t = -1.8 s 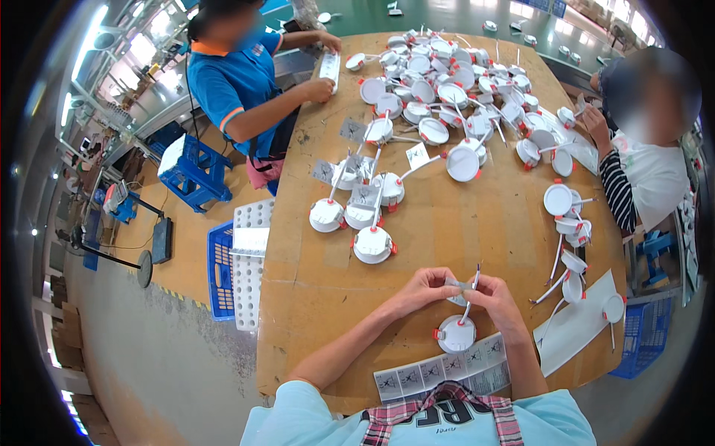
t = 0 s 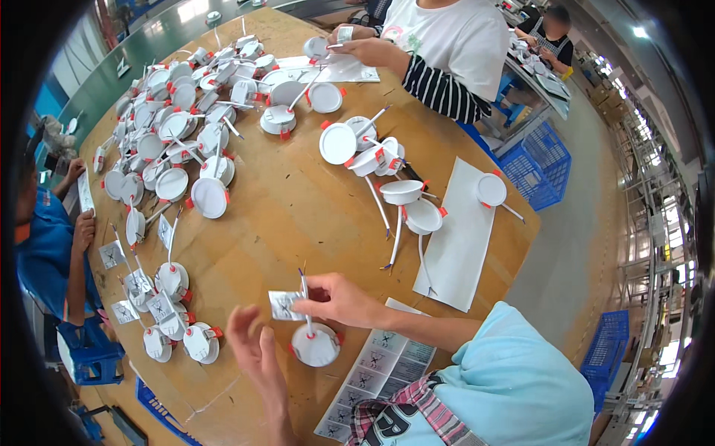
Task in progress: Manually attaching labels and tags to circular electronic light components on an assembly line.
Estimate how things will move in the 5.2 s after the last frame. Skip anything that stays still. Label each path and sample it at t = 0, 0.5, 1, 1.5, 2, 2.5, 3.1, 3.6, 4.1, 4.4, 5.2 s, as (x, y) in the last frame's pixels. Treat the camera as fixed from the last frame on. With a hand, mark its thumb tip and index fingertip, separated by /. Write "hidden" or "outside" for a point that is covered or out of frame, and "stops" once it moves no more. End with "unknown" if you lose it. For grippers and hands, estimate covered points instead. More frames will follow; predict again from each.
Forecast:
round white downlight with red clips: (316, 345) (293, 347) (219, 357) stops
round white downlight with red clips: (422, 216) (422, 216) (422, 216) (422, 216) (401, 225) (342, 244) (342, 244) (342, 244) (342, 244) (338, 245) (328, 247)
round white downlight with red clips: (337, 143) (337, 143) (337, 143) (337, 143) (337, 143) (303, 164) (262, 191) (249, 204) (236, 218) stops
backing sheet of grey labels: (377, 374) (377, 374) (377, 374) (377, 374) (377, 374) (377, 374) (377, 374) (378, 375) (330, 384) (323, 374) (341, 369)
left hand: (266, 328)/(244, 309) (313, 352)/(279, 329) (269, 366)/(225, 349) (364, 361)/(355, 332) (385, 259)/(404, 220) (405, 157)/(387, 121) (276, 184)/(278, 180) (364, 366)/(344, 358) (295, 386)/(286, 376) (295, 377)/(285, 366) (259, 363)/(234, 350)
right hand: (293, 304)/(297, 306) (293, 288)/(291, 283) (305, 254)/(298, 246) (316, 250)/(308, 238) (294, 282)/(288, 271) (289, 292)/(290, 290) (287, 294)/(286, 293) (293, 281)/(286, 280) (291, 302)/(286, 301) (326, 260)/(315, 250) (340, 217)/(326, 217)

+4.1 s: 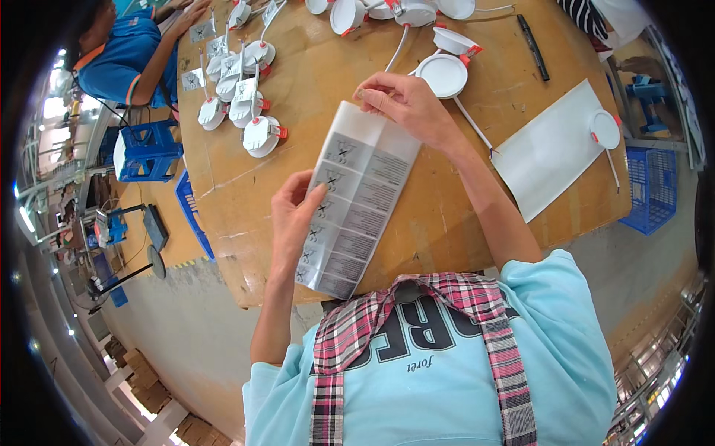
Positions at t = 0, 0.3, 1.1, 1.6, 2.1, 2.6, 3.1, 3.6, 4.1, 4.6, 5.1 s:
round white downlight with red clips: (260, 136) (260, 136) (260, 136) (262, 130) (239, 135) stops
round white downlight with red clips: (441, 76) (438, 71) (429, 57) (336, 149) (322, 140) (311, 126) (286, 127) (270, 128) stops
round white downlight with red clips: (229, 87) (229, 87) (229, 87) (229, 87) (229, 87) (229, 87) (212, 40) (269, 99) (329, 134) (346, 146) (355, 148)
backing sheet of grey labels: (357, 198) (356, 187) (374, 183) stops
left hand: (325, 186)/(323, 175) (329, 177)/(327, 165) (303, 149)/(287, 124) (268, 124)/(261, 110) (340, 149)/(315, 125) (329, 144)/(312, 124) (303, 138)/(285, 122) (284, 103)/(242, 82) (325, 120)/(304, 91) (323, 104)/(332, 104) (329, 101)/(340, 100)
right hand: (367, 91)/(363, 95) (421, 62)/(414, 52) (452, 34)/(439, 35) (312, 121)/(326, 128) (342, 65)/(343, 58) (230, 37)/(247, 36) (245, 18)/(245, 15) (309, 134)/(290, 131) (335, 99)/(338, 91) (344, 91)/(343, 98) (351, 86)/(357, 94)

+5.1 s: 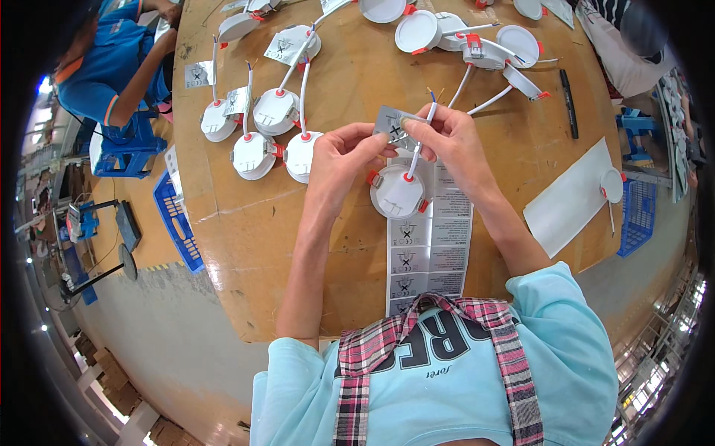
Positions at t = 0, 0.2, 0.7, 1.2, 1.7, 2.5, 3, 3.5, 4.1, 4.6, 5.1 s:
round white downlight with red clips: (254, 155) (254, 155) (254, 155) (254, 155) (211, 106) (183, 79) hidden hidden hidden hidden hidden
round white downlight with red clips: (304, 156) (304, 156) (304, 156) (274, 133) (261, 118) (209, 94) (202, 97) hidden hidden hidden hidden
round white downlight with red clips: (398, 191) (397, 195) (387, 181) (302, 104) (296, 89) (259, 98) (262, 97) (286, 116) (285, 130) (280, 134) (277, 137)
left hand: (381, 136)/(389, 135) (381, 142)/(389, 140) (373, 147)/(370, 132) (300, 144)/(261, 104) (270, 101)/(209, 82) (201, 84)/(175, 80) (276, 100)/(246, 72) (294, 131)/(294, 101) (299, 78)/(302, 75) (301, 88)/(299, 74) (292, 96)/(298, 88)
right hand: (408, 123)/(409, 132) (404, 127)/(409, 136) (414, 117)/(413, 126) (336, 38)/(331, 51) (291, 51)/(304, 37) (287, 71)/(313, 41) (401, 105)/(394, 90) (317, 44)/(328, 33) (301, 72)/(324, 82) stops

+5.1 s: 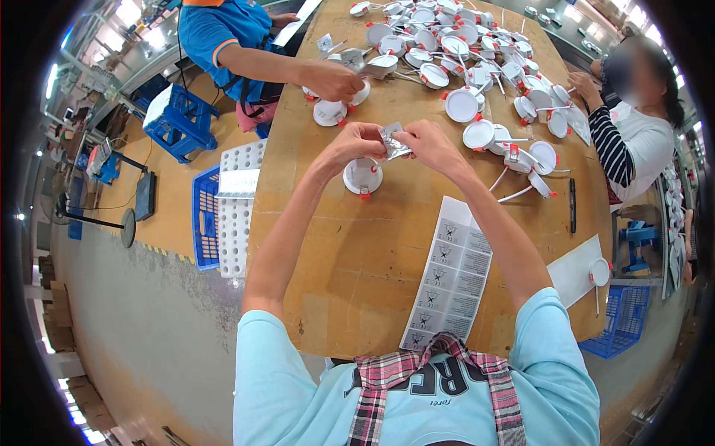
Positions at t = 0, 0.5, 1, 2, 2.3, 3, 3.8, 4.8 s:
round white downlight with red clips: (362, 175) (361, 178) (375, 163) (358, 90) stops
round white downlight with red clips: (520, 159) (520, 159) (520, 159) (520, 159) (520, 159) (520, 159) (520, 159) (451, 157)
backing sheet of grey labels: (449, 274) (449, 274) (449, 274) (450, 275) (446, 281) (431, 268) (426, 274) (431, 277)
grey printed adhesive label: hidden hidden hidden (463, 233) (458, 231) (445, 224) (436, 230) (445, 234)
left hand: (387, 150)/(391, 147) (390, 154)/(392, 154) (381, 176)/(383, 156) (444, 212)/(432, 188) (440, 217)/(434, 203) (426, 201)/(420, 180) (415, 213)/(421, 199) (423, 216)/(406, 189)
right hand: (397, 135)/(406, 149) (399, 138)/(408, 146) (401, 136)/(411, 143) (479, 206)/(475, 204) (473, 214)/(470, 212) (480, 213)/(484, 203) (493, 177)/(490, 172) (469, 132)/(459, 124)

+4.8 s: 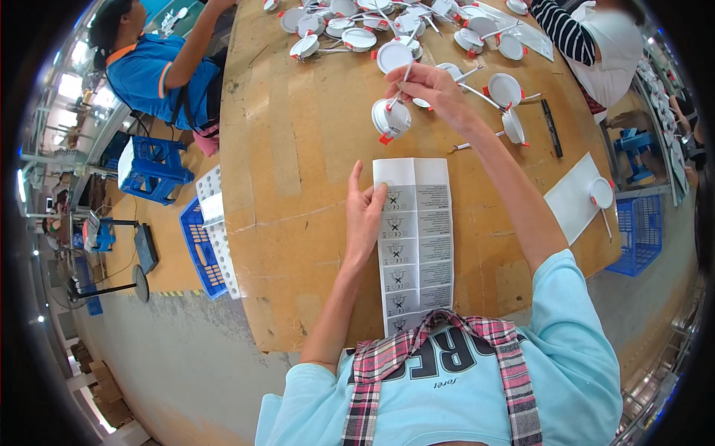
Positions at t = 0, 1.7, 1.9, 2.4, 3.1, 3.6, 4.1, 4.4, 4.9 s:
round white downlight with red clips: (391, 116) (382, 132) (382, 132) (382, 132) (382, 132) (382, 132) (382, 132) (375, 130) (392, 192)
backing sheet of grey labels: (414, 245) (436, 243) (438, 244) (440, 245) (444, 238) (456, 237) stops
grey printed adhesive label: (414, 197) (430, 206) (431, 208) (433, 208) (510, 179) (473, 183) (419, 144) (420, 125) (393, 162)
left hand: (384, 186)/(361, 163) (400, 184)/(407, 196) (404, 186)/(410, 200) (405, 182)/(409, 198) (404, 178)/(395, 180) (453, 181)/(427, 150) (390, 154)/(388, 142) (389, 140)/(355, 111) (333, 170)/(333, 137)
right hand: (402, 83)/(389, 79) (413, 200)/(421, 193) (415, 202)/(424, 194) (420, 204)/(423, 192) (536, 167)/(534, 162) (457, 156)/(452, 138) (448, 148)/(449, 147) (451, 130)/(447, 126) (422, 153)/(421, 155)

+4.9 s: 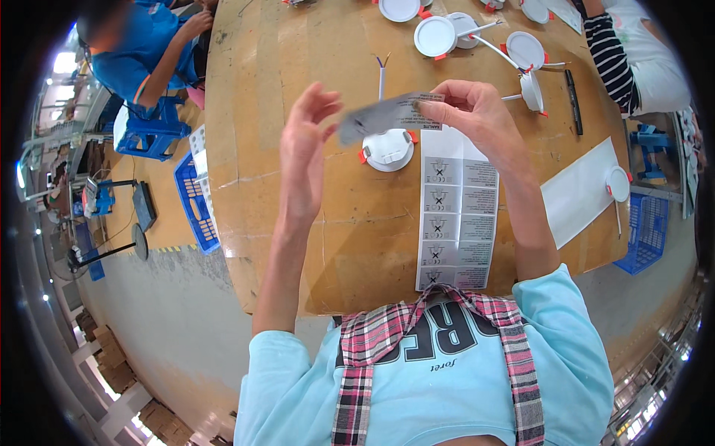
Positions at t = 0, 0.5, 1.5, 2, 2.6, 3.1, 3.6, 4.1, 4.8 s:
round white downlight with red clips: (388, 148) (388, 148) (388, 148) (388, 148) (388, 148) (388, 148) (387, 156) (384, 160) (374, 160)
left hand: (311, 123)/(320, 85) (378, 129)/(364, 108) (373, 116)/(372, 113) (374, 101)/(373, 101) (373, 100)/(373, 100) (371, 100)/(373, 100) (373, 102)/(375, 102) (376, 103)/(379, 105) (383, 102)/(385, 99)
right hand: (423, 108)/(423, 110) (420, 123)/(426, 126) (407, 120)/(414, 119) (407, 109)/(414, 110) (405, 106)/(413, 109) (405, 104)/(415, 106) (409, 105)/(414, 107) (400, 96)/(404, 84) (390, 98)/(395, 98)

